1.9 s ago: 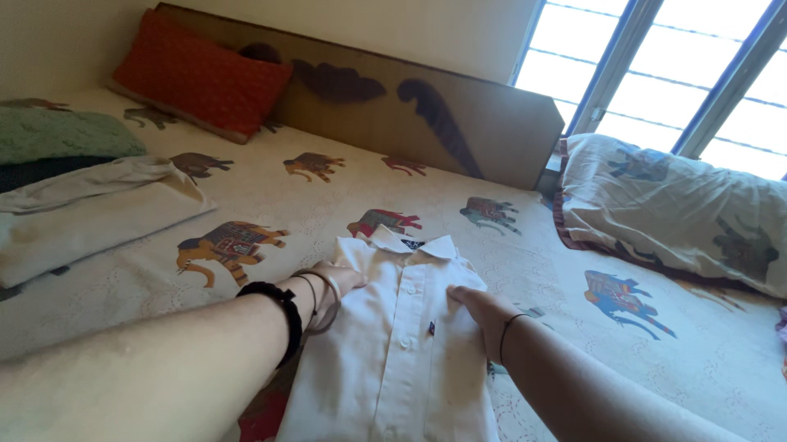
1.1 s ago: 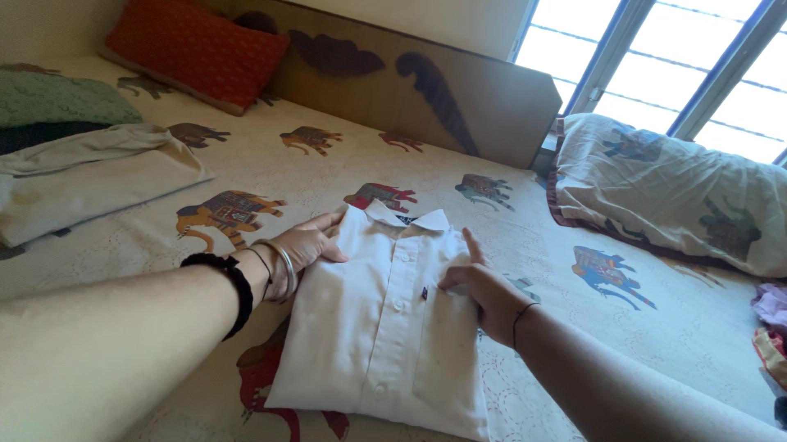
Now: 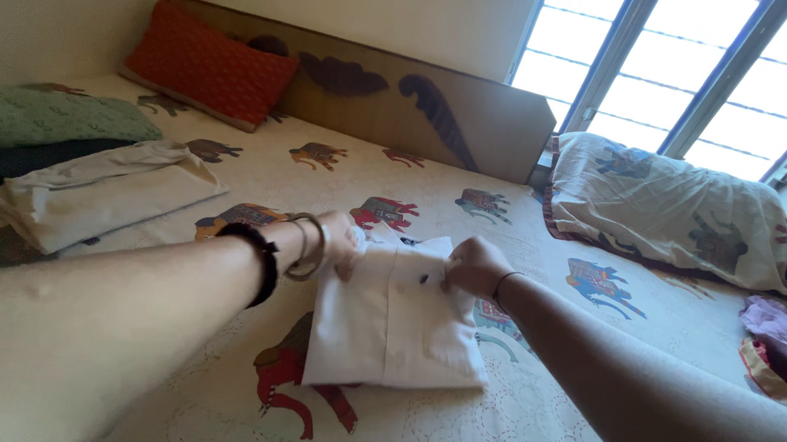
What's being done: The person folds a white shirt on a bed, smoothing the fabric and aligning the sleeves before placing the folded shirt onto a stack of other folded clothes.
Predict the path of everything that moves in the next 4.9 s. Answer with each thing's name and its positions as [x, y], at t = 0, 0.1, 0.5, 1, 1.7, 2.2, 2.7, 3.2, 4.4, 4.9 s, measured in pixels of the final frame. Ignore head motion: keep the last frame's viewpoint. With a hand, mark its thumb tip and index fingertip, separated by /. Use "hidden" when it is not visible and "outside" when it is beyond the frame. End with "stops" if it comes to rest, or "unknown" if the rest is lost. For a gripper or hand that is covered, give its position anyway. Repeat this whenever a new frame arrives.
white collared shirt: [396, 309] [396, 298] [410, 209] [399, 281] [398, 304] [392, 308] [395, 308] [392, 302] stops
left hand: [351, 279]/[348, 263] [361, 256]/[345, 246] [361, 170]/[370, 172] [307, 312]/[339, 290] [333, 266]/[308, 277] [342, 246]/[334, 255] [340, 258]/[329, 268] [400, 261]/[386, 229] [389, 268]/[358, 238] [387, 266]/[349, 237]
right hand: [447, 288]/[450, 273] [449, 265]/[456, 254] [474, 202]/[458, 182] [481, 339]/[458, 306] [466, 287]/[459, 295] [454, 280]/[450, 292] [460, 266]/[447, 281] [410, 268]/[411, 257] [401, 265]/[421, 247] [403, 261]/[432, 250]

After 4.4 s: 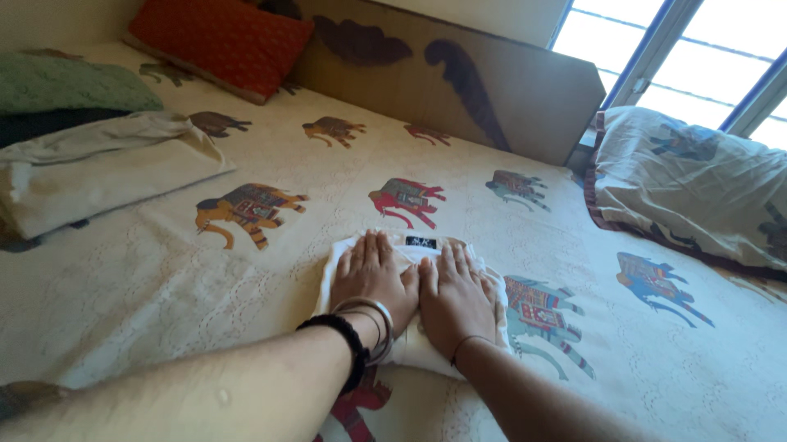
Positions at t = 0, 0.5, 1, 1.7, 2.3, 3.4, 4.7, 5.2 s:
white collared shirt: [414, 304] [414, 304] [414, 304] [414, 304] [414, 304] [410, 310] [410, 269] [392, 155]
left hand: [413, 267]/[377, 231] [411, 266]/[367, 230] [397, 263]/[363, 237] [396, 287]/[349, 261] [406, 302]/[358, 264] [357, 293]/[311, 270] [383, 254]/[385, 242] [365, 125]/[333, 121]
right hand: [428, 265]/[450, 243] [430, 260]/[463, 246] [465, 268]/[485, 262] [458, 291]/[492, 285] [439, 308]/[473, 288] [466, 314]/[511, 304] [465, 267]/[457, 264] [416, 202]/[442, 151]

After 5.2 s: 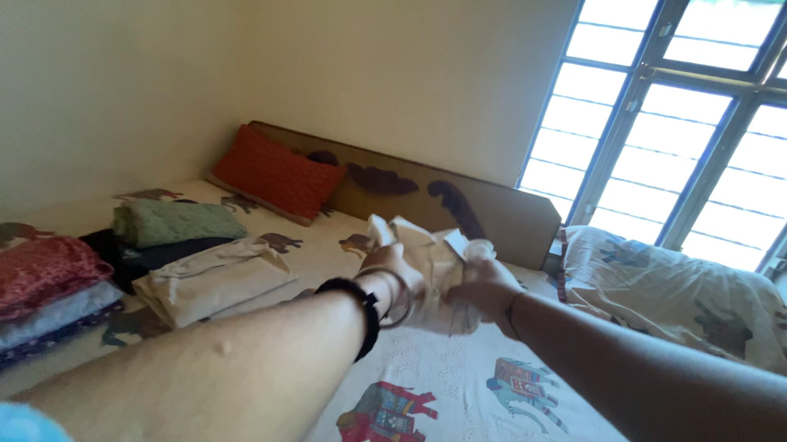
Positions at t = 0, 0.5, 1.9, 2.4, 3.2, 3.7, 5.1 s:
white collared shirt: [430, 273] [398, 227] [309, 245] [236, 259] [131, 287] [73, 345] [41, 373]
left hand: [420, 260]/[399, 254] [389, 218]/[365, 201] [330, 266]/[299, 245] [254, 278]/[219, 251] [142, 305]/[94, 281] [34, 370]/outside [119, 348]/[95, 319]
right hand: [444, 296]/[454, 270] [407, 257]/[419, 225] [330, 264]/[332, 248] [261, 276]/[261, 255] [174, 298]/[167, 268] [156, 330]/[137, 328] [131, 341]/[132, 339]

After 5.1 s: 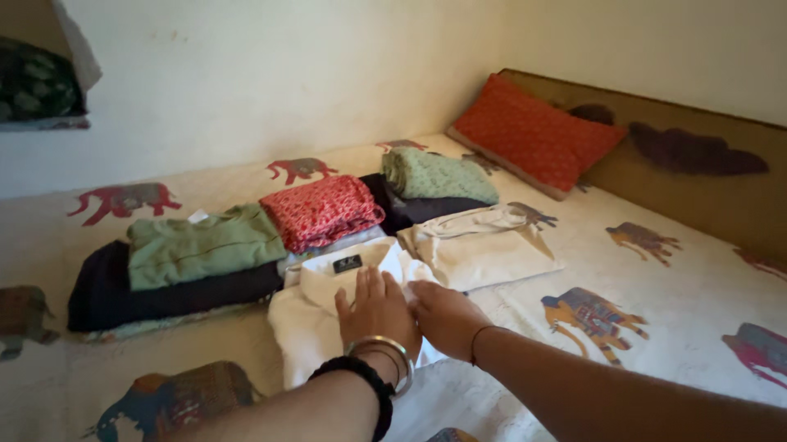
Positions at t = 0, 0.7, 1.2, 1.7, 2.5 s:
left hand: [404, 308]/[383, 270] [520, 157]/[517, 113] [659, 145]/[668, 89] [774, 132]/outside outside
right hand: [414, 304]/[409, 298] [544, 144]/[524, 139] [704, 126]/[684, 126] outside outside

